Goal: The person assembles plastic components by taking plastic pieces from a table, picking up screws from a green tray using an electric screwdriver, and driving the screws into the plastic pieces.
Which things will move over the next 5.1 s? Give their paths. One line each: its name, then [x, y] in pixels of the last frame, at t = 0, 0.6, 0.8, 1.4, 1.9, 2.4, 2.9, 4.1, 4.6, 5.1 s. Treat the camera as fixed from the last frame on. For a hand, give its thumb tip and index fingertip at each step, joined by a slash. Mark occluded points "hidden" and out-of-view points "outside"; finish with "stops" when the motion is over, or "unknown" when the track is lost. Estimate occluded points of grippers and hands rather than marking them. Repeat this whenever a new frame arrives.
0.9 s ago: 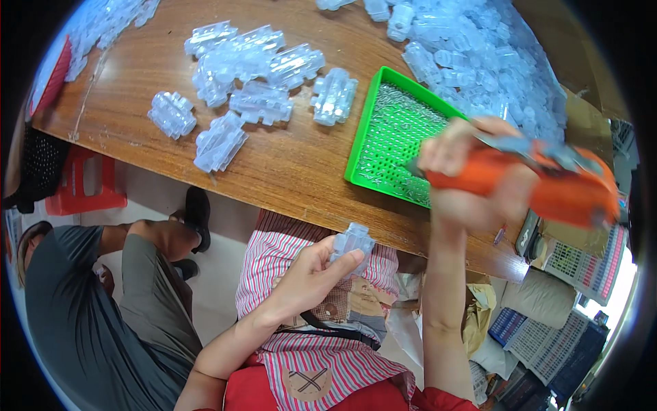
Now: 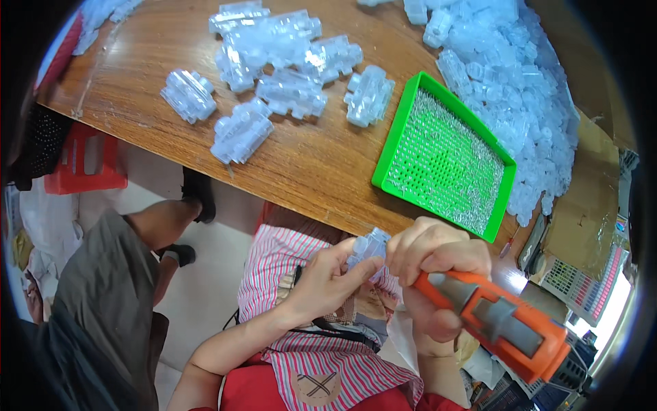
orange electric screwdriver: [488, 316] [569, 249] [569, 269] [550, 202] [538, 178] [570, 245] [528, 300] [544, 195] [538, 193] [516, 313]
clear plastic piece: [369, 250] [349, 147] [361, 148] [347, 142] stops
clear plastic piece: [332, 59] [332, 59] [332, 59] [368, 51] [355, 273] [375, 264] [371, 256] [369, 265] [368, 253] [373, 246]
left hand: [375, 262]/[377, 258] [357, 158]/[330, 130] [367, 143]/[336, 114] [376, 71]/[362, 11] [363, 257]/[364, 239] [381, 266]/[385, 260] [379, 254]/[382, 259] [366, 271]/[369, 253] [364, 259]/[366, 241] [376, 258]/[377, 243]
right hand: [441, 350]/[429, 263] [571, 266]/[534, 190] [565, 284]/[535, 211] [541, 191]/[510, 142] [525, 163]/[494, 129] [582, 259]/[554, 178] [515, 337]/[480, 247] [534, 186]/[491, 141] [531, 190]/[486, 136] [511, 350]/[480, 260]

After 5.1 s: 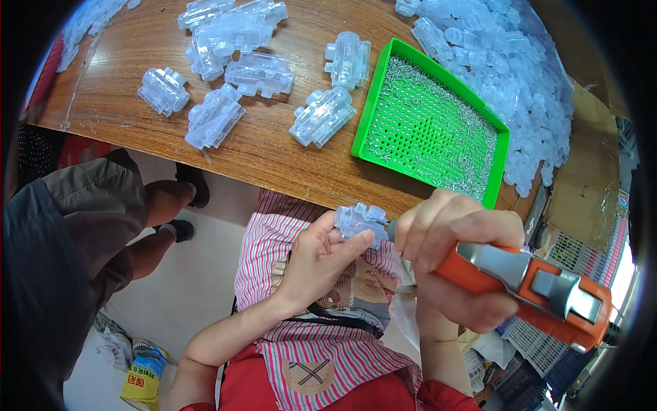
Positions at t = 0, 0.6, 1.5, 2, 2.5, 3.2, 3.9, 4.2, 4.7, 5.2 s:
orange electric screwdriver: [518, 286] [488, 300] [598, 143] [602, 178] [607, 236] [612, 285] hidden [616, 283] hidden hidden
clear plastic piece: [361, 224] [357, 219] [365, 251] [408, 198] [374, 74] hidden hidden hidden hidden hidden
left hand: [366, 236]/[367, 221] [364, 235]/[365, 223] [367, 283]/[365, 204] [412, 253]/[426, 114] [367, 104]/[401, 41] unknown
right hand: [515, 331]/[469, 224] [417, 310]/[399, 227] [599, 142]/[543, 48] [575, 167]/[554, 89] [585, 254]/[563, 135] [550, 322]/[558, 233] [581, 360]/[562, 193] [600, 344]/[549, 277] [580, 341]/[537, 267] [571, 273]/[527, 177]

